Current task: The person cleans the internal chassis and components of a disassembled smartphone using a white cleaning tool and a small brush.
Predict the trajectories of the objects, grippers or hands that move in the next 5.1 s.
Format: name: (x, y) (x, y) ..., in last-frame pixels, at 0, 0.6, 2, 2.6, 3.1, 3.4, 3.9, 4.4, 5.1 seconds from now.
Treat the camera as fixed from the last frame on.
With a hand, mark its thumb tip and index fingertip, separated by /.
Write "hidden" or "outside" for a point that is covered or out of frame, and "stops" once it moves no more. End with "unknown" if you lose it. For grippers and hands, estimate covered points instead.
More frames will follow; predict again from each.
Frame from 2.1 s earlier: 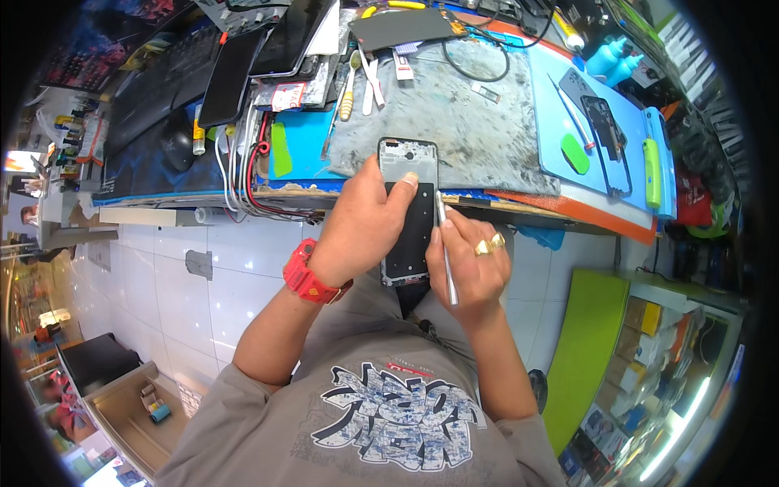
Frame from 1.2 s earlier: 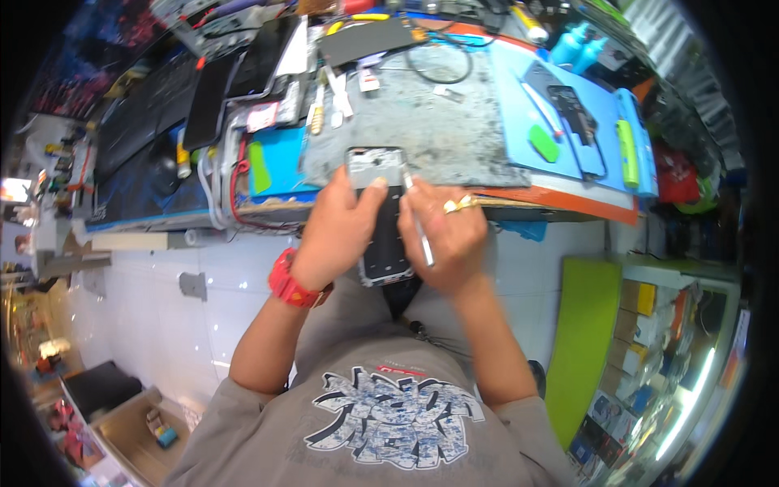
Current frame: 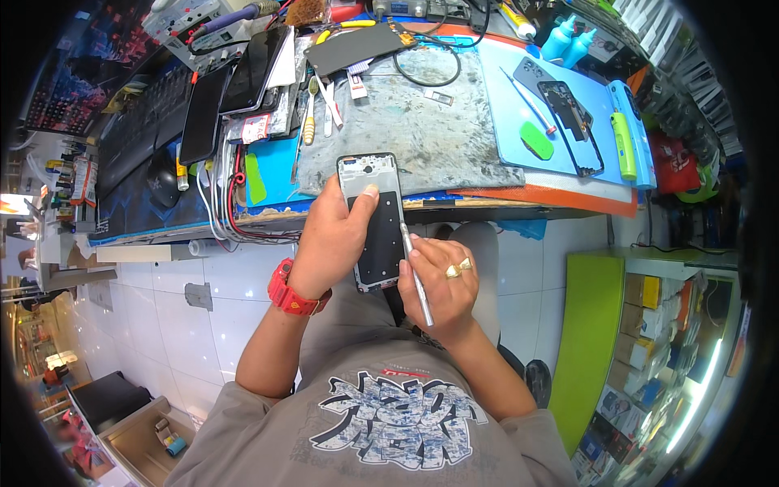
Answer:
smartphone chassis frame: (374, 222) (374, 222) (377, 222) (378, 222) (378, 221) (378, 222) (378, 221) (369, 144) (367, 147)
silver-white pen-shaped cleaning tool: (416, 274) (419, 250) (411, 208) (439, 196) (439, 195) (434, 234) (439, 299) (448, 226) (441, 248)
left hand: (372, 189)/(370, 184) (371, 189)/(369, 184) (374, 190)/(370, 184) (374, 188)/(370, 177) (375, 189)/(371, 181) (375, 188)/(369, 180) (373, 186)/(368, 180) (363, 114)/(359, 105) (359, 115)/(356, 105)
right hand: (404, 264)/(413, 251) (407, 232)/(415, 220) (400, 200)/(407, 186) (415, 180)/(421, 176) (418, 179)/(425, 176) (421, 218)/(424, 216) (426, 284)/(431, 281) (431, 207)/(434, 205) (426, 228)/(432, 229)

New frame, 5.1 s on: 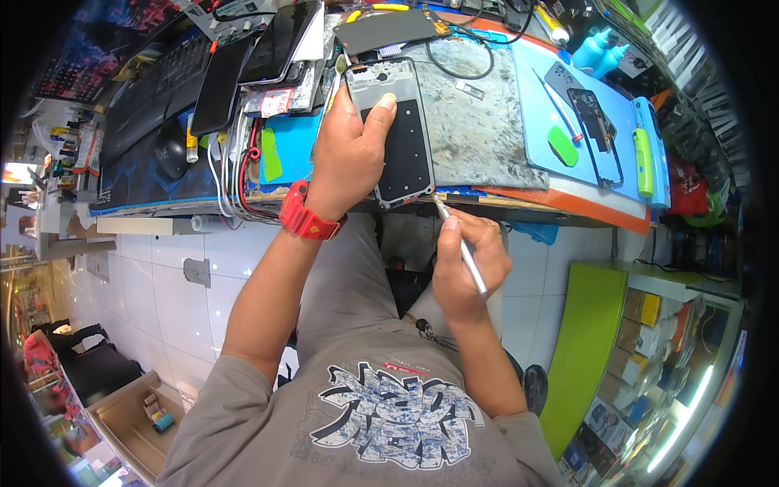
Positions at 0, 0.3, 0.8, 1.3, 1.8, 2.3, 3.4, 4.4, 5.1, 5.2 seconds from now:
silver-white pen-shaped cleaning tool: (461, 245) (460, 244) (456, 244) (441, 248) (468, 237) (472, 229) (488, 213) (510, 136) (486, 197) (486, 198)
right hand: (448, 222)/(454, 224) (448, 218)/(454, 224) (443, 216)/(452, 226) (430, 223)/(437, 226) (453, 228)/(460, 220) (451, 223)/(456, 215) (466, 207)/(464, 197) (483, 147)/(479, 142) (459, 183)/(469, 180) (459, 183)/(469, 180)

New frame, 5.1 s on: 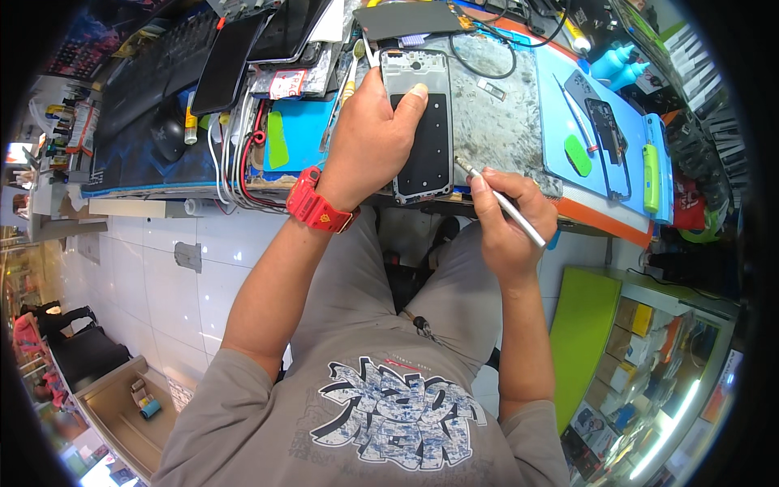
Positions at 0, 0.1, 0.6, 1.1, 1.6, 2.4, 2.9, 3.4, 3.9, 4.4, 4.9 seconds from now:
smartphone chassis frame: (419, 124) (421, 125) (420, 124) (420, 125) (421, 124) (420, 124) (421, 126) (420, 163) (417, 163) (422, 159) (424, 160)
silver-white pen-shaped cleaning tool: (502, 201) (501, 201) (499, 200) (490, 236) (466, 240) (465, 233) (465, 234) (457, 247) (500, 217) (497, 146) (494, 149)
left hand: (422, 89)/(411, 85) (422, 90)/(411, 85) (423, 89)/(414, 81) (423, 90)/(414, 84) (422, 89)/(410, 88) (424, 89)/(410, 88) (420, 90)/(408, 86) (430, 131)/(400, 139) (429, 132)/(397, 134) stops
right hand: (475, 184)/(486, 182) (475, 184)/(486, 182) (476, 183)/(487, 181) (471, 212)/(478, 211) (455, 213)/(466, 214) (455, 208)/(465, 208) (454, 200)/(463, 199) (446, 219)/(458, 218) (481, 189)/(492, 191) (474, 124)/(479, 129) (473, 132)/(478, 136)

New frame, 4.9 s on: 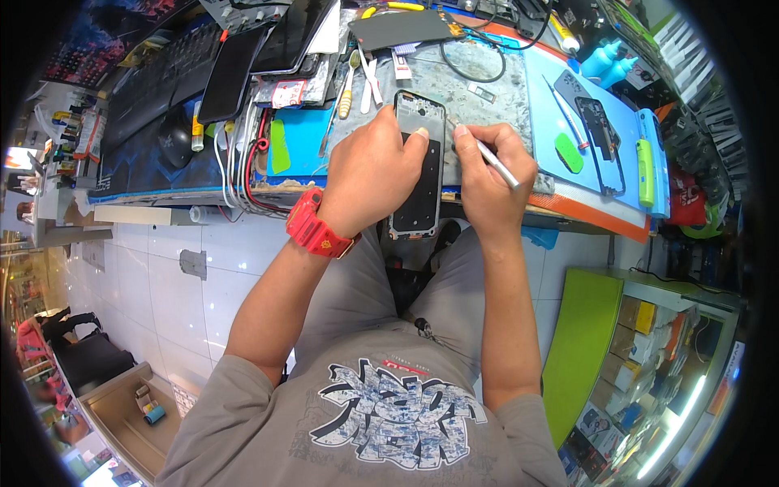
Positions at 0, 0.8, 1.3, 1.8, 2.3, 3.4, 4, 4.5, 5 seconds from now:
smartphone chassis frame: (417, 163) (417, 161) (417, 163) (417, 163) (415, 161) (418, 161) (417, 162) (418, 162) (422, 237)
silver-white pen-shaped cleaning tool: (483, 150) (510, 206) (493, 143) (484, 174) (496, 241) (486, 147) (469, 258) (501, 188) (502, 237)
left hand: (419, 134)/(394, 138) (421, 133)/(391, 135) (421, 135)/(394, 136) (420, 131)/(392, 134) (421, 131)/(392, 134) (422, 133)/(393, 134) (422, 133)/(392, 134) (423, 135)/(395, 140) (431, 210)/(436, 214)
right hand: (462, 134)/(468, 138) (472, 183)/(483, 188) (467, 126)/(473, 131) (465, 158)/(470, 164) (469, 220)/(481, 223) (464, 127)/(470, 134) (453, 237)/(461, 241) (479, 172)/(489, 171) (483, 220)/(492, 210)

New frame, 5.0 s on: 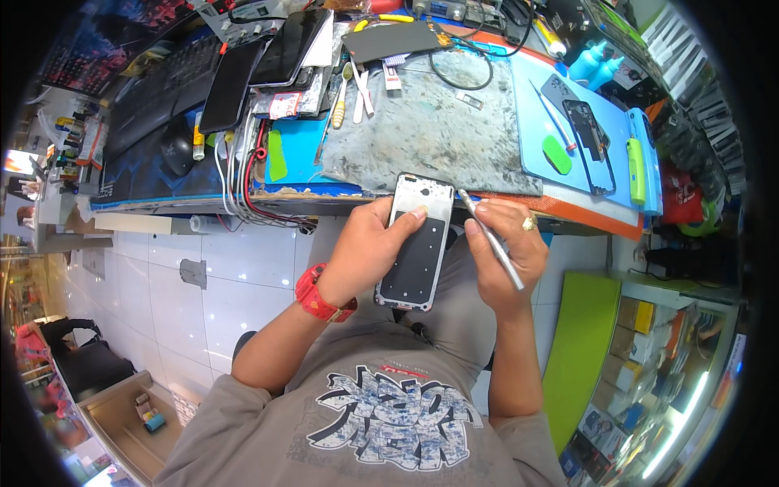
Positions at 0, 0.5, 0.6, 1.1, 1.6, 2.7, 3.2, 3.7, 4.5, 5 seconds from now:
silver-white pen-shaped cleaning tool: (492, 239) (487, 232) (487, 232) (486, 216) (485, 203) (481, 211) (473, 206) (479, 212) (477, 204) (477, 203)
right hand: (474, 223)/(482, 212) (467, 222)/(473, 210) (468, 221)/(473, 210) (463, 207)/(464, 196) (454, 201)/(453, 189) (453, 209)/(451, 194) (448, 204)/(446, 190) (453, 209)/(451, 193) (444, 199)/(443, 187) (451, 203)/(450, 187)

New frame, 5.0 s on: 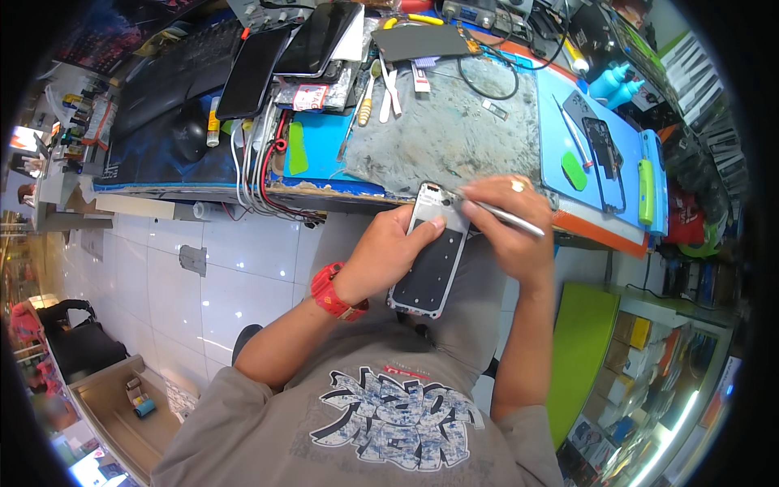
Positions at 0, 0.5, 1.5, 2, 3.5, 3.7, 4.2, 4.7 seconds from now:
smartphone chassis frame: (430, 251) (426, 254) (401, 209) (401, 211) (402, 210) (406, 210) (398, 209) (373, 245)
silver-white pen-shaped cleaning tool: (498, 213) (539, 248) (464, 261) (463, 262) (481, 218) (504, 218) (451, 204) hidden
left hand: (438, 220)/(444, 220) (366, 209)/(418, 223) (412, 200)/(420, 195) (411, 203)/(418, 196) (418, 203)/(425, 194) (421, 202)/(428, 193) (415, 204)/(420, 193) (391, 255)/(388, 242)
right hand: (472, 211)/(472, 195) (506, 229)/(512, 222) (457, 247)/(470, 228) (458, 247)/(467, 228) (462, 215)/(456, 195) (474, 215)/(468, 195) (437, 206)/(433, 188) (518, 155)/(541, 169)

